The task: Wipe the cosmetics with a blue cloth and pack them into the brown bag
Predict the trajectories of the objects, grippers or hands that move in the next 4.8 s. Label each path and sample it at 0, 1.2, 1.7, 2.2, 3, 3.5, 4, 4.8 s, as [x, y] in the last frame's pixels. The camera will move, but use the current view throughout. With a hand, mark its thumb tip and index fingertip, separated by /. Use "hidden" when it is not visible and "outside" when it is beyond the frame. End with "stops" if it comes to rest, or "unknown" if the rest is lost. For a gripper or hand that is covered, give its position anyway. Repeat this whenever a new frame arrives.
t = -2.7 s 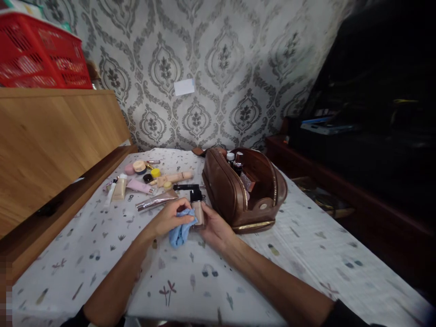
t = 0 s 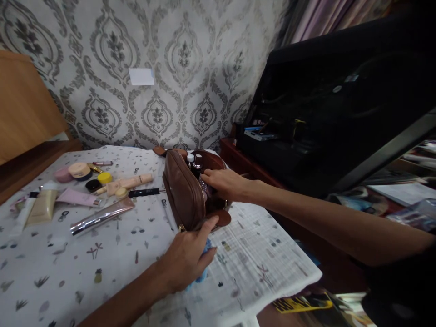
blue cloth: [205, 259] [201, 268] [200, 269] [200, 269] [199, 272] [197, 273] [198, 275] [205, 259]
right hand: [216, 189]/[205, 184] [218, 183]/[211, 183] [215, 185]/[207, 181] [209, 187]/[204, 186] [212, 215]/[213, 216] [196, 205]/[193, 204] [199, 210]/[202, 209] [225, 211]/[225, 221]

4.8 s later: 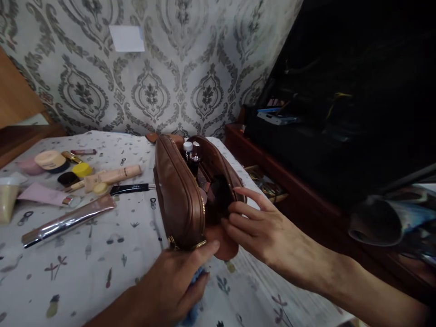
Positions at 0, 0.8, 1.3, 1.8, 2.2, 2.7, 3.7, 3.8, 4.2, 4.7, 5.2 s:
blue cloth: [196, 295] [190, 310] [168, 325] [106, 255] [99, 245] [76, 232] [79, 234] [80, 235] [75, 236] [92, 225] [29, 228]
shiny rose-silver tube: [70, 220] [70, 220] [70, 220] [70, 220] [70, 220] [70, 220] [70, 220] [70, 220] [70, 220] [102, 212] [82, 218]
beige tube with white cap: [8, 198] [8, 198] [8, 198] [8, 198] [8, 198] [8, 198] [8, 198] [8, 198] [8, 198] [8, 198] [24, 193]
slim white tube: outside outside outside outside outside outside outside outside outside outside [34, 193]
pale pink tube: [45, 194] [45, 194] [45, 194] [45, 194] [45, 194] [45, 194] [45, 194] [45, 194] [45, 194] [59, 196] [72, 197]
left hand: [205, 275]/[219, 241] [207, 273]/[220, 242] [185, 280]/[199, 245] [106, 225]/[116, 219] [94, 216]/[105, 213] [61, 207]/[73, 198] [54, 212]/[68, 203] [55, 212]/[68, 202] [60, 209]/[73, 206] [76, 201]/[93, 192] [13, 216]/[12, 209]
right hand: [228, 225]/[228, 237] [239, 222]/[238, 234] [241, 258]/[213, 238] [188, 301]/[167, 280] [99, 254]/[90, 248] [102, 243]/[92, 247] [104, 246]/[91, 251] [104, 246]/[91, 251] [107, 246]/[93, 253] [101, 247]/[92, 250] [98, 246]/[92, 253]

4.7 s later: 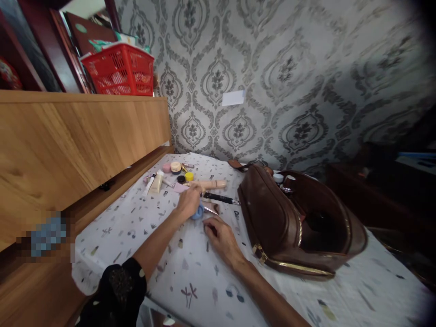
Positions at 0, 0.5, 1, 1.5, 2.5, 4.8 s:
blue cloth: [198, 213] [167, 200] [173, 196] [170, 195] [166, 181] hidden
shiny rose-silver tube: [207, 206] [197, 204] stops
beige tube with white cap: [157, 183] [164, 181] [170, 183] stops
slim white tube: [150, 183] [169, 183] [174, 182] [172, 185] [168, 190] [168, 190]
left hand: [194, 194]/[201, 192] [165, 191]/[163, 187] [168, 193]/[173, 192] [167, 192]/[167, 191] [167, 171]/[168, 161] unknown

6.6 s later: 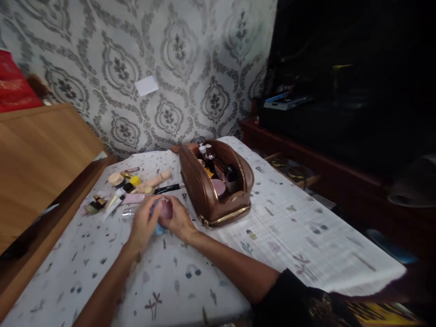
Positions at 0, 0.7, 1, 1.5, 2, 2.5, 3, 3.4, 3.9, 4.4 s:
blue cloth: [157, 223] [148, 231] [149, 229] [148, 242] [146, 235] [163, 218] [152, 236] [147, 231] [142, 229] [151, 210]
round pink jar: [165, 210] [157, 219] [158, 218] [158, 221] [158, 221] [159, 221] [160, 222] [156, 224] [154, 231] [157, 226]
left hand: [160, 202]/[164, 198] [146, 198]/[154, 203] [146, 203]/[152, 199] [147, 211]/[153, 207] [151, 236]/[149, 215] [167, 221]/[169, 207] [155, 214]/[159, 213] [150, 208]/[149, 205] [134, 204]/[140, 204] [159, 217]/[147, 196]
right hand: [159, 218]/[162, 198] [156, 232]/[154, 204] [155, 232]/[153, 209] [154, 233]/[156, 214] [156, 235]/[154, 211] [159, 231]/[155, 218] [155, 237]/[157, 216] [152, 240]/[153, 216] [151, 249]/[147, 221] unknown

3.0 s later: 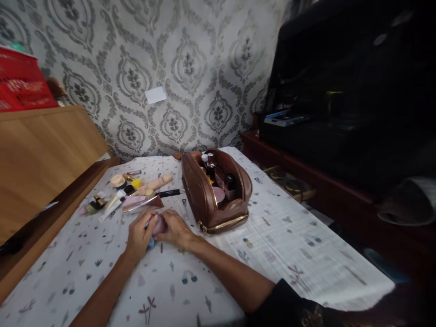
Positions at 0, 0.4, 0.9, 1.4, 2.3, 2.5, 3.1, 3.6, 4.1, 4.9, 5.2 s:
blue cloth: [150, 238] [146, 233] [141, 230] [151, 212] [150, 219] [148, 218] [150, 218] [148, 220] [147, 224] [140, 222] [142, 219]
round pink jar: [158, 224] [154, 227] [152, 233] [155, 228] [162, 219] [160, 219] [159, 216] [160, 216] [155, 211] [160, 213] [161, 212]
left hand: [155, 216]/[158, 216] [150, 210]/[149, 207] [135, 205]/[140, 206] [158, 220]/[148, 198] [158, 222]/[153, 206] [155, 220]/[152, 207] [159, 221]/[153, 206] [156, 219]/[154, 209] [151, 215]/[154, 210] [153, 220]/[149, 208] [152, 219]/[152, 208]
right hand: [152, 239]/[155, 219] [149, 242]/[151, 218] [148, 251]/[146, 223] unknown

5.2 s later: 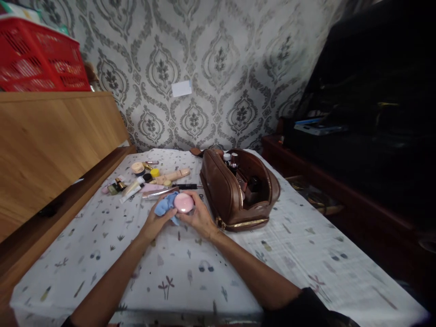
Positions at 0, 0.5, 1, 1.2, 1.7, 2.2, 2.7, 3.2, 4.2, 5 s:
blue cloth: [166, 206] [167, 214] [221, 210] [229, 227] [229, 229] stops
round pink jar: [184, 203] [186, 201] [244, 170] [252, 176] [252, 183] [248, 197] hidden hidden [247, 201] hidden
left hand: [176, 207]/[174, 198] [173, 201]/[174, 215] [221, 210]/[240, 194] [213, 223]/[244, 204] [215, 226]/[242, 209] [215, 229]/[242, 209] [213, 229]/[241, 209] stops
right hand: [175, 214]/[182, 195] [177, 214]/[183, 189] [237, 181]/[242, 155] [248, 186]/[248, 163] [252, 193]/[258, 182] [248, 203]/[246, 193] [250, 207]/[250, 210] [246, 207]/[245, 205] [259, 208]/[253, 218] [255, 215]/[253, 220]

